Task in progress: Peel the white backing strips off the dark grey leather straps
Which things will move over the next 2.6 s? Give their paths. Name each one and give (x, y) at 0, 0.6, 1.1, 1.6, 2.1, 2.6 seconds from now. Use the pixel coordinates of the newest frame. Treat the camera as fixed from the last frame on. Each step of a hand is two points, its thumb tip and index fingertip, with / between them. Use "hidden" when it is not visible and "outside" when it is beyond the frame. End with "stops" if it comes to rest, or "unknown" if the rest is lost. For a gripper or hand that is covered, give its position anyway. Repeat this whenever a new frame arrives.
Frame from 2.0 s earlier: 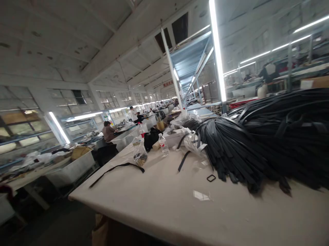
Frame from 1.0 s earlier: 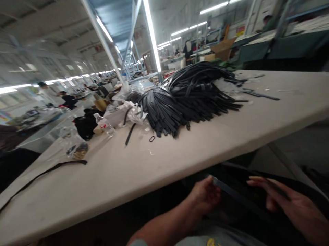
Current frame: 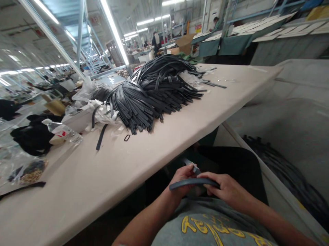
dark grey leather strap: (193, 182) (199, 192) (236, 194) (229, 192) (244, 185) (259, 181)
dark grey leather strap: hidden hidden hidden outside (268, 142) (311, 160)
left hand: (193, 163)/(195, 165) (202, 167)/(205, 170) (201, 156)/(208, 159) (238, 172)/(240, 173) (244, 166)/(244, 162) (237, 196)/(238, 200)
right hand: (206, 186)/(196, 179) (215, 184)/(205, 180) unknown

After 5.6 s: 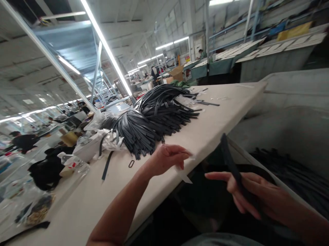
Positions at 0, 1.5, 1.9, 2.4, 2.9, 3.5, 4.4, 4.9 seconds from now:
dark grey leather strap: (242, 183) (207, 152) (244, 180) (234, 207) (247, 212) (229, 202) (239, 210) (242, 222)
translucent white backing strip: (184, 175) (203, 181) (197, 186) (202, 183) (206, 192) (217, 196) (216, 196) hidden
left hand: (189, 155)/(192, 157) (207, 205)/(208, 208) (201, 185)/(202, 191) (204, 180)/(205, 184) (207, 190)/(210, 194) (212, 192)/(216, 195) (208, 191)/(211, 194) (213, 189)/(225, 197)
right hand: (236, 174)/(224, 188) (203, 152)/(200, 157) (234, 174)/(235, 186) (237, 210)/(247, 230) (246, 210)/(235, 195) (229, 197)/(220, 187) (255, 220)/(241, 215) (249, 217)/(244, 220)

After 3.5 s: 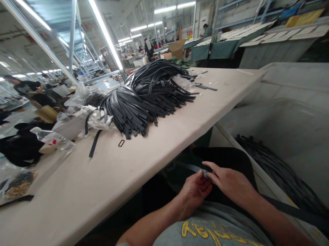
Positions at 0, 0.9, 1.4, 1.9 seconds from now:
dark grey leather strap: (213, 178) (222, 184) (223, 193) (219, 192)
left hand: (199, 170)/(202, 172) (195, 169)/(198, 171) (200, 167)/(210, 174) (220, 170)/(225, 171)
right hand: (214, 174)/(208, 165) (239, 193)/(226, 189) (232, 190)/(226, 192) (281, 153)/(264, 158)

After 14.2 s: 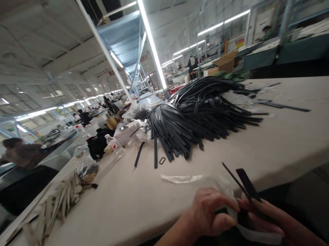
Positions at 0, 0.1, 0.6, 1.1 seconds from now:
pair of dark grey leather straps: (253, 198) (244, 197) (244, 170) (245, 167)
translucent white backing strip: (242, 227) (248, 235) (229, 198) (243, 199)
left hand: (237, 225)/(241, 213) (247, 241)/(250, 230) (230, 212)/(214, 189) (249, 221)/(251, 226)
right hand: (250, 197)/(245, 212) (241, 194)/(241, 211) (234, 169)/(226, 172) (237, 165)/(227, 166)

